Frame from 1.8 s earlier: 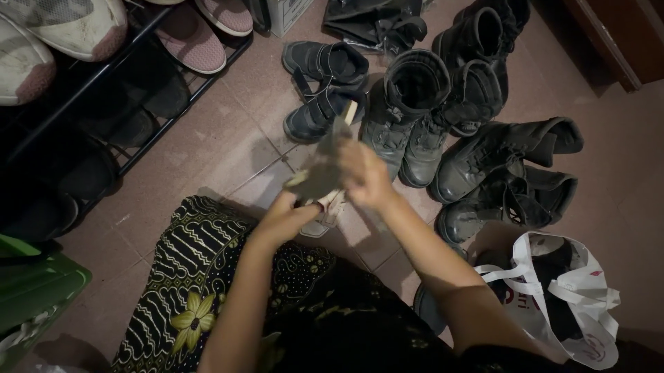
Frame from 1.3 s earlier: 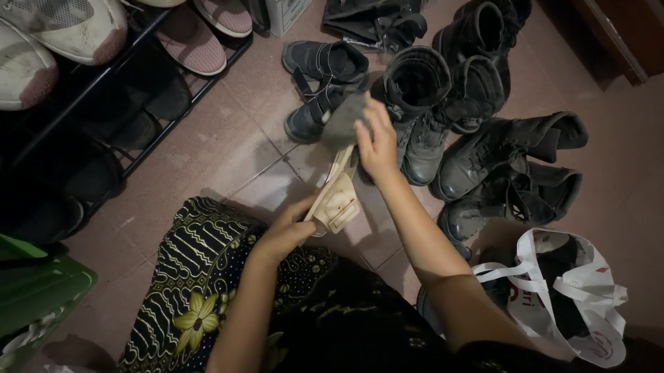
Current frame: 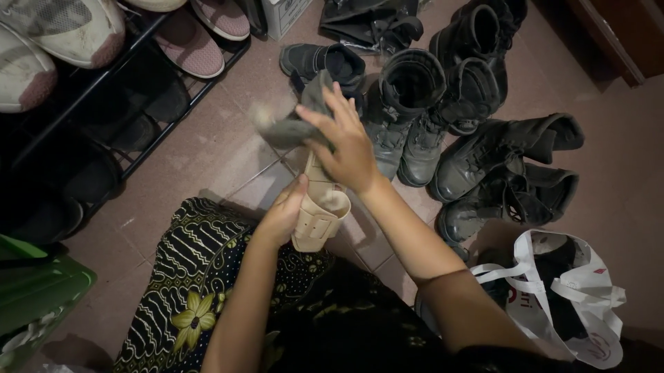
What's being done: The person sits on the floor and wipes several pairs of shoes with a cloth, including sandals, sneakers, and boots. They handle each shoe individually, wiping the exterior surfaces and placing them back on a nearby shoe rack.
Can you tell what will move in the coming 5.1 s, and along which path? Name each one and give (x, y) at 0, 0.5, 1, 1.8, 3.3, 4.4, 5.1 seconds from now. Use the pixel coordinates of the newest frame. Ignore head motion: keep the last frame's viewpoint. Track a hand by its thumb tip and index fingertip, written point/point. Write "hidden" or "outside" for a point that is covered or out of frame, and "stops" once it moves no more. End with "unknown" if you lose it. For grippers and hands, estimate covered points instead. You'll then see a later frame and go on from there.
gray-green cloth: (301, 120) (319, 115) (299, 175) (348, 127) (302, 172) (335, 175) (337, 115)
beige buckle slide sandal: (320, 192) (315, 186) (308, 164) (300, 163) (265, 158) (277, 143) (316, 183)
left hand: (301, 175)/(324, 176) (292, 171)/(314, 173) (287, 176)/(301, 169) (272, 157)/(306, 159) (235, 153)/(260, 136) (251, 153)/(268, 141) (300, 167)/(308, 154)
right hand: (319, 133)/(321, 115) (324, 146)/(322, 106) (329, 214)/(315, 205) (376, 146)/(367, 129) (311, 213)/(308, 197) (327, 178)/(340, 164) (356, 100)/(357, 75)

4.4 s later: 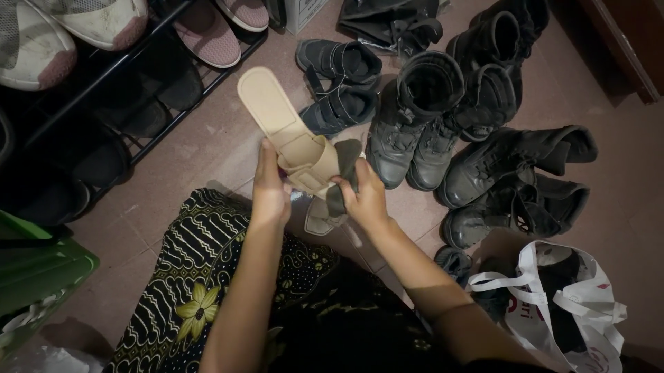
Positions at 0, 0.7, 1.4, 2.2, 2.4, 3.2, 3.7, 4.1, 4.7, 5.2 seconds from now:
gray-green cloth: (345, 174) (353, 113) (344, 170) (354, 160) (340, 139) (314, 109) (344, 170) (248, 147) (175, 137) (259, 155)
beige buckle slide sandal: (290, 138) (326, 182) (288, 155) (301, 163) (292, 168) (288, 170) (260, 154) (180, 117) (116, 105) (121, 97)
left hand: (264, 146)/(281, 135) (312, 163)/(320, 151) (261, 146)/(273, 134) (281, 149)/(305, 147) (281, 149)/(303, 149) (268, 144)/(299, 141) (283, 146)/(290, 145) (149, 149)/(160, 144) (142, 158)/(124, 159) (194, 151)/(205, 149)
right hand: (337, 177)/(351, 164) (375, 100)/(377, 75) (334, 198)/(340, 158) (341, 179)/(357, 149) (328, 194)/(319, 168) (306, 147)/(301, 129) (320, 152)/(321, 148) (241, 133)/(237, 125) (152, 111)/(167, 105) (262, 142)/(263, 132)

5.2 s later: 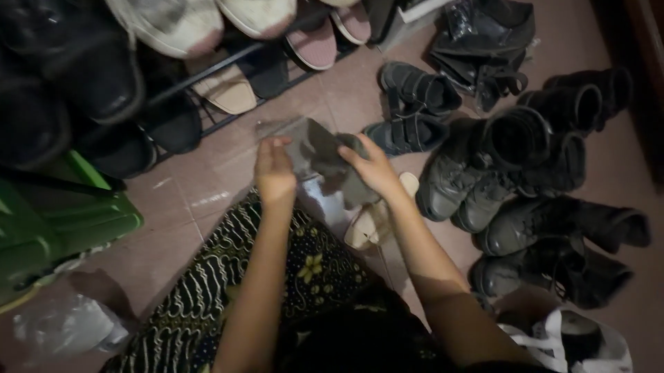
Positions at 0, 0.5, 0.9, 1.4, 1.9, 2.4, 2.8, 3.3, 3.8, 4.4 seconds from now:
gray-green cloth: (334, 161) (392, 198) (415, 199) (406, 175) (416, 159) (400, 164) (391, 163) (389, 160) (393, 170) (419, 164)
beige buckle slide sandal: (380, 212) (388, 210) (404, 207) (389, 170) (392, 169) (382, 175) (380, 170) (386, 174) (390, 176) (399, 183)
left hand: (279, 142)/(288, 143) (371, 188)/(371, 176) (378, 187)/(390, 200) (375, 190)/(381, 186) (384, 196)/(386, 172) (369, 185)/(370, 180) (373, 191)/(373, 169) (382, 195)/(381, 179) (389, 194)/(378, 171) (369, 189)/(397, 192)
right hand: (342, 150)/(342, 140) (369, 220)/(382, 197) (410, 204)/(415, 187) (387, 208)/(397, 180) (396, 198)/(406, 166) (409, 214)/(408, 190) (391, 205)/(391, 188) (394, 193)/(395, 180) (409, 186)/(406, 180) (444, 166)/(431, 163)

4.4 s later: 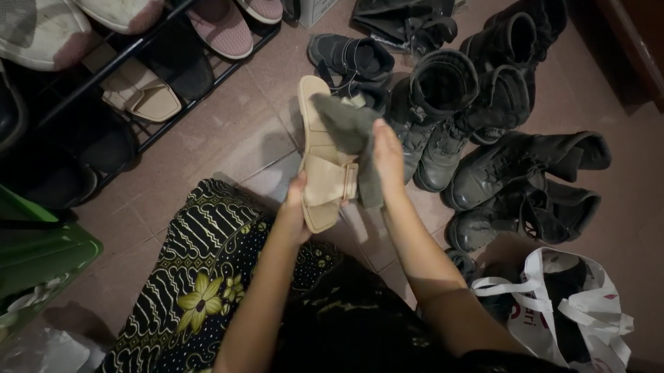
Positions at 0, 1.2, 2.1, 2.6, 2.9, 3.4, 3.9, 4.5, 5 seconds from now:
gray-green cloth: (353, 135) (306, 130) (354, 112) (312, 176) (372, 145) (336, 147) (323, 164) (377, 155) (368, 156)
beige buckle slide sandal: (324, 157) (327, 190) (330, 185) (328, 178) (311, 156) (281, 143) (279, 141) (283, 148) (312, 157)
left hand: (302, 171)/(334, 168) (319, 194)/(321, 177) (317, 192)/(319, 170) (316, 184)/(319, 183) (293, 157)/(297, 153) (275, 152)/(266, 145) (282, 158)/(269, 144) (285, 160)/(272, 148) (304, 154)/(297, 154)
right hand: (376, 130)/(364, 131) (354, 148)/(332, 132) (369, 124)/(369, 107) (325, 208)/(332, 195) (410, 138)/(384, 135) (334, 168)/(340, 161) (325, 190)/(327, 185) (386, 154)/(378, 149) (353, 166)/(356, 157)

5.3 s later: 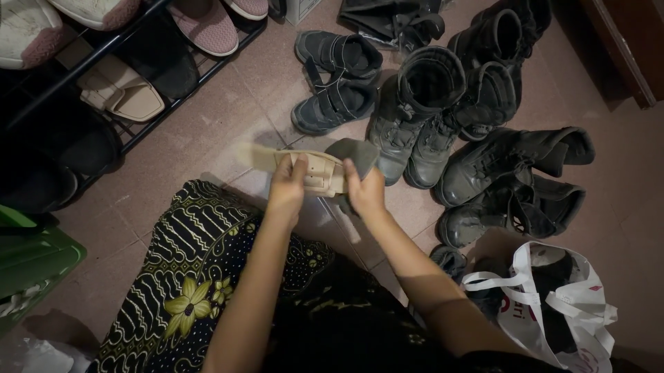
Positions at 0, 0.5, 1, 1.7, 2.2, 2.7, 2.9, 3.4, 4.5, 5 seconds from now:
gray-green cloth: (355, 161) (323, 121) (324, 133) (371, 138) (354, 139) (328, 140) (354, 133) (326, 155) (338, 144) (327, 167)
beige buckle slide sandal: (301, 168) (294, 156) (296, 156) (279, 142) (284, 148) (284, 168) (293, 157) (278, 148) (325, 212) (308, 170)
left hand: (303, 156)/(312, 160) (304, 166)/(313, 158) (310, 167)/(319, 159) (280, 153)/(289, 142) (273, 147)/(283, 134) (313, 164)/(298, 144) (299, 157)/(304, 142) (293, 170)/(291, 149) (315, 180)/(325, 187) (297, 153)/(308, 152)
right hand: (349, 163)/(350, 160) (343, 134)/(338, 141) (336, 132)/(338, 124) (381, 157)/(379, 146) (364, 167)/(366, 146) (344, 168)/(343, 153) (349, 154)/(353, 147) (333, 164)/(329, 156) (352, 139)/(347, 135) (334, 197)/(334, 182)

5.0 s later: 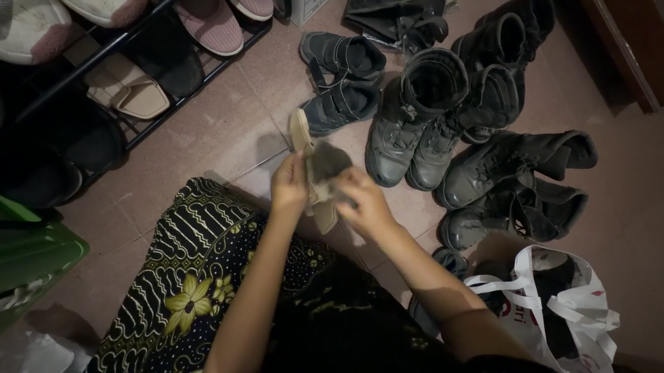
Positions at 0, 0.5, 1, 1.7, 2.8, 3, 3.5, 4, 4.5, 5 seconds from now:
gray-green cloth: (330, 168) (319, 190) (216, 136) (219, 112) (423, 236) (437, 258) (434, 260) (412, 253) (376, 203) (424, 271)
beige buckle slide sandal: (311, 171) (248, 133) (164, 61) (150, 53) (220, 85) hidden hidden hidden hidden hidden
dark lace-up sneaker: (438, 288) (438, 288) (438, 288) (438, 288) (438, 288) (438, 288) (434, 302) (413, 293) (402, 235) (402, 239)
left hand: (300, 154)/(311, 153) (263, 126)/(263, 124) (174, 141)/(158, 122) (180, 135)/(172, 123) (402, 205)/(395, 207) (412, 228)/(408, 224) (407, 246)/(408, 236) (388, 242)/(390, 233) (370, 207)/(372, 181) (390, 248)/(405, 227)
right hand: (337, 198)/(337, 183) (302, 168)/(301, 160) (203, 86)/(197, 85) (178, 73)/(203, 81) (423, 219)/(422, 216) (437, 247)/(449, 235) (430, 262)/(449, 251) (407, 265)/(422, 251) (378, 216)/(390, 193) (428, 274)/(441, 256)

